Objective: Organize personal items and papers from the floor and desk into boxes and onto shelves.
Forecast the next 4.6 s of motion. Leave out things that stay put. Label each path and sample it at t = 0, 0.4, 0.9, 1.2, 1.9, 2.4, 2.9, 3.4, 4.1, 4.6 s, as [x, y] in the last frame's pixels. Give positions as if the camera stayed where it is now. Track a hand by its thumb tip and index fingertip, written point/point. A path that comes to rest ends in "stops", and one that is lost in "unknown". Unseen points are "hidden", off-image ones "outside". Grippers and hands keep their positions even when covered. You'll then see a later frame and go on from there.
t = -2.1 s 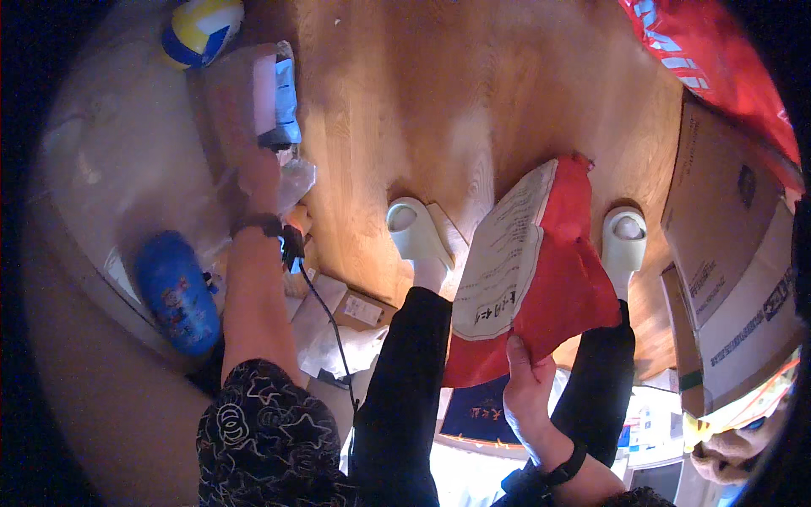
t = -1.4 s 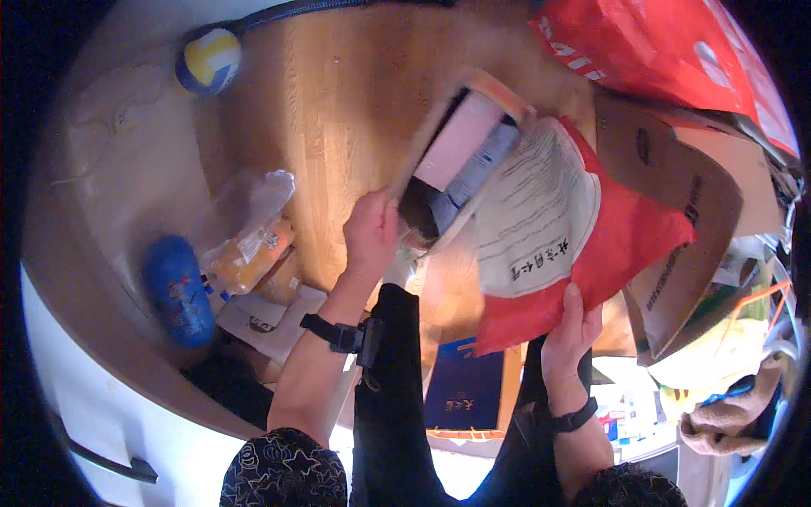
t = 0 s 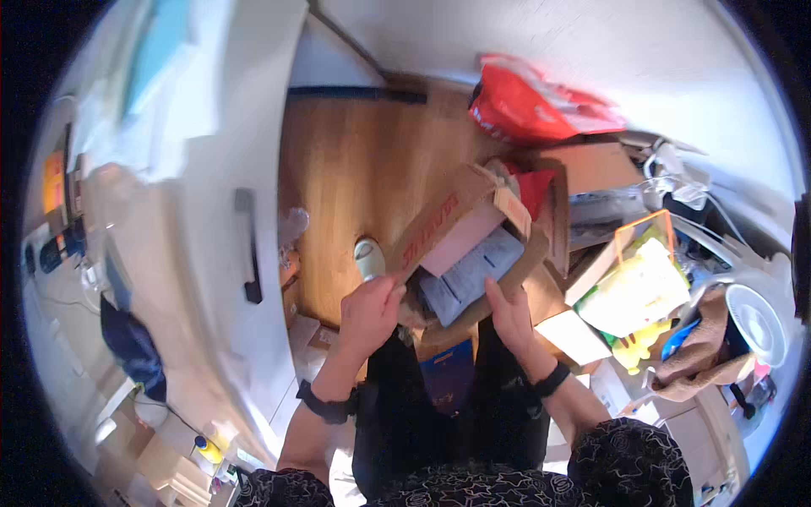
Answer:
brown cardboard box: [466, 253] [539, 361] outside outside [151, 500] [166, 503] outside outside hidden hidden
pink paw-print box: [459, 241] [542, 320] [188, 463] [125, 433] [117, 451] [118, 487] [107, 469] hidden hidden hidden
blue paw-print pouches: [471, 274] [531, 369] [277, 477] [179, 452] [182, 445] hidden hidden hidden hidden hidden
left hand: [399, 292]/[398, 281] [402, 434]/[391, 402] [266, 488]/[201, 492] [189, 451]/[132, 442] [183, 489]/[134, 457] outside/[117, 473] outside/[118, 468] outside/[123, 481] outside/[125, 497] outside/[124, 500]
right hand: [489, 280]/[483, 281] [553, 366]/[541, 344] [295, 502]/[299, 466] [189, 479]/[185, 445] [143, 432]/[165, 424] [115, 418]/[142, 408] [114, 439]/[141, 410] [112, 443]/[89, 352] unknown

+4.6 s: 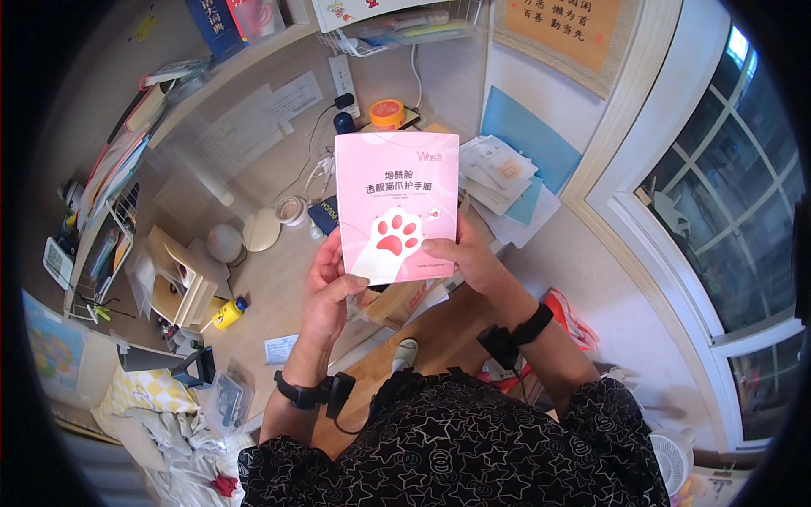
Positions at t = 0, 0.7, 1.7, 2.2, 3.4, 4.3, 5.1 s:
brown cardboard box: [403, 292] [401, 293] [436, 279] stops
pink paw-print box: [397, 207] [402, 222] [412, 365] [409, 358] [515, 225] [485, 185] [484, 307]
blue paw-print pouches: hidden hidden [437, 287] [436, 274] [396, 226] [434, 254] [441, 272]
left hand: [361, 280]/[350, 227] [354, 265]/[370, 278] [403, 315]/[400, 306] [411, 283]/[410, 271] [376, 232]/[386, 221] [432, 241]/[441, 224] [438, 252]/[483, 239]
right hand: [426, 242]/[423, 213] [440, 249]/[430, 216] [460, 344]/[458, 330] [454, 342]/[452, 328] [536, 261]/[527, 240] [505, 214]/[495, 197] [489, 252]/[472, 243]

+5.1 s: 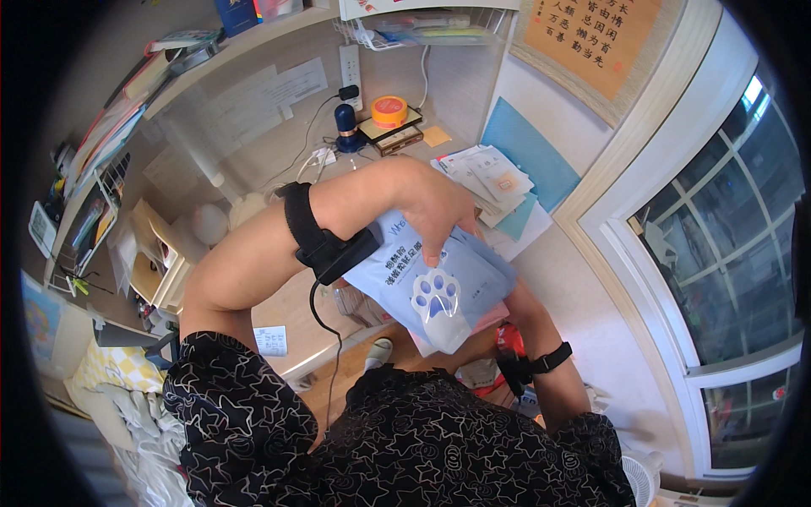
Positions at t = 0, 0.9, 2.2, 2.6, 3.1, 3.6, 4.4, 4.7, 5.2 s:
brown cardboard box: [380, 304] [380, 304] [477, 297] [474, 298] [472, 300] [472, 303] [415, 286] [416, 285] [413, 299]
pink paw-print box: [469, 319] hidden [447, 229] [447, 226] [454, 228] [453, 229] [512, 218] [514, 214] [452, 210]
blue paw-print pouches: [431, 281] [435, 332] [401, 278] [400, 276] [403, 271] [401, 269] [454, 221] [456, 216] [413, 251]
left hand: [431, 263]/[476, 253] [441, 308]/[479, 278] [322, 251]/[335, 235] [347, 254]/[351, 237] [366, 272]/[366, 259] [368, 283]/[367, 266] [367, 300]/[369, 289] [366, 311]/[368, 306] [360, 301]/[366, 291]
right hand: [480, 265]/[462, 254] [493, 309]/[453, 287] [444, 297]/[449, 253] [444, 294]/[451, 251] [448, 289]/[454, 249] [447, 288]/[452, 248] [490, 245]/[485, 222] [487, 244]/[492, 220] [467, 271]/[500, 226]

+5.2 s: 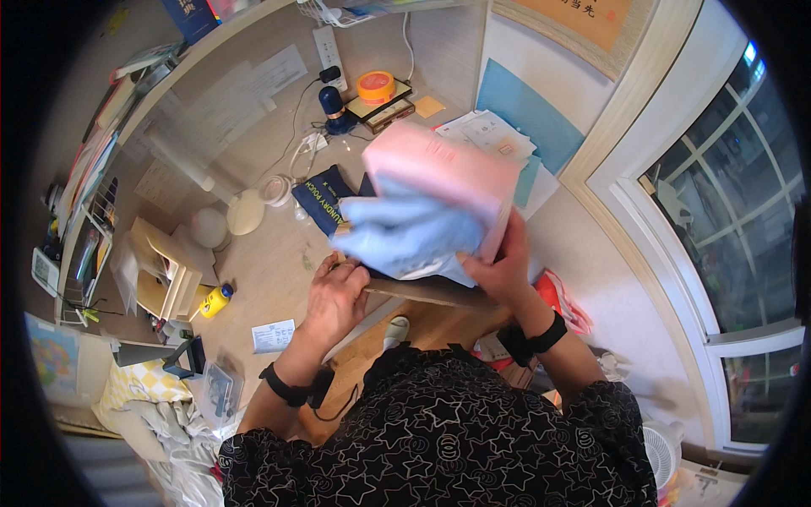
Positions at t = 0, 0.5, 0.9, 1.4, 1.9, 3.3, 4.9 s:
brown cardboard box: [416, 281] [408, 269] [428, 272] [432, 261] [440, 265] [480, 464] outside
pink paw-print box: [446, 184] [434, 240] [432, 263] [410, 255] [416, 256] [472, 419] outside
blue paw-print pouches: [408, 232] [414, 282] [424, 293] [417, 279] [412, 282] [447, 418] hidden
left hand: [361, 288]/[365, 278] [388, 301]/[363, 273] [393, 293]/[377, 254] [375, 283]/[366, 275] [372, 270]/[374, 264] [431, 358]/[451, 352] [519, 458]/[526, 452]
right hand: [469, 248]/[500, 196] [487, 283]/[479, 224] [470, 295]/[460, 247] [454, 274]/[440, 241] [447, 285]/[441, 245] [477, 466]/[490, 454] outside

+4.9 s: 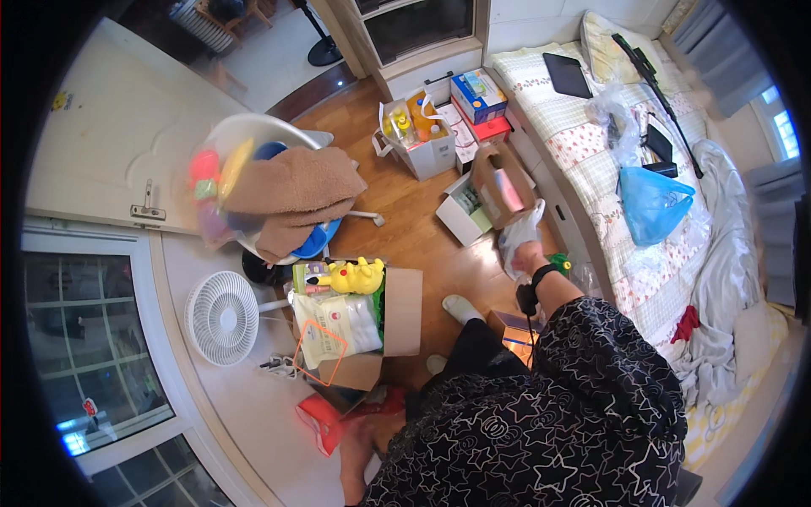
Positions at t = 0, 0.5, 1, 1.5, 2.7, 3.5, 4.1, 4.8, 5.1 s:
brown cardboard box: [503, 186] [522, 171] stops
left hand: [371, 427]/[363, 419] [399, 449]/[388, 443] [435, 479]/[434, 477] [453, 499]/[453, 496] outside outside outside outside outside
right hand: [520, 245]/[515, 248] [465, 296]/[469, 295] [438, 317]/[437, 312] [386, 419]/[386, 416] outside outside outside outside outside

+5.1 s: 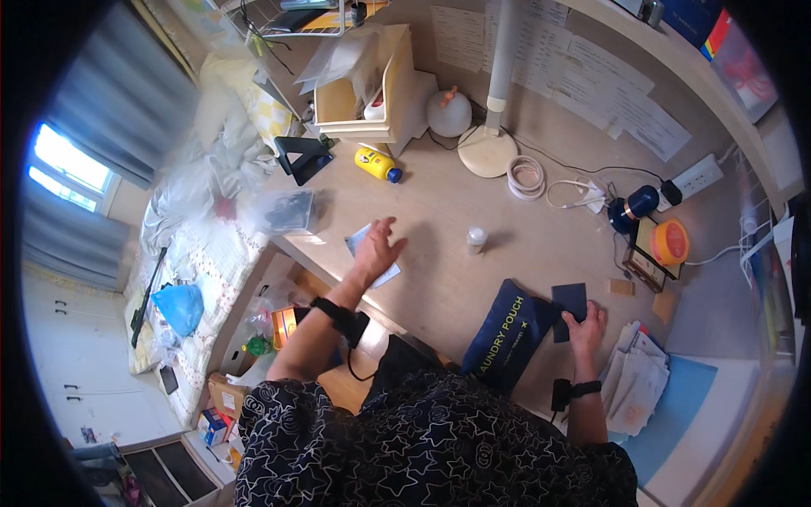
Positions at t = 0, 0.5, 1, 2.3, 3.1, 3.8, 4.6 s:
yellow bottle with blue cap: [376, 164] [389, 168] [423, 224] [547, 256] [547, 256] hidden hidden
cream plastic bin: [361, 89] [361, 89] [361, 89] [346, 159] [397, 239] [371, 230] [398, 239]
clear zip bag with purple label: [345, 63] [345, 63] [345, 63] [305, 136] [320, 210] [514, 188] [517, 240]
white and red handheld device: [375, 106] [375, 106] [375, 106] [354, 191] [371, 219] [388, 247] [409, 251]
left hand: [404, 241]/[395, 218] [380, 171]/[385, 157] [410, 244]/[408, 222] [305, 208]/[310, 204] [363, 296]/[361, 272] [352, 267]/[350, 236] [413, 276]/[413, 273]
right hand: [568, 316]/[591, 302] [555, 337]/[576, 328] [430, 277]/[457, 255] [543, 279]/[577, 269] [377, 266]/[385, 212] [544, 214]/[577, 181] [565, 250]/[549, 229]

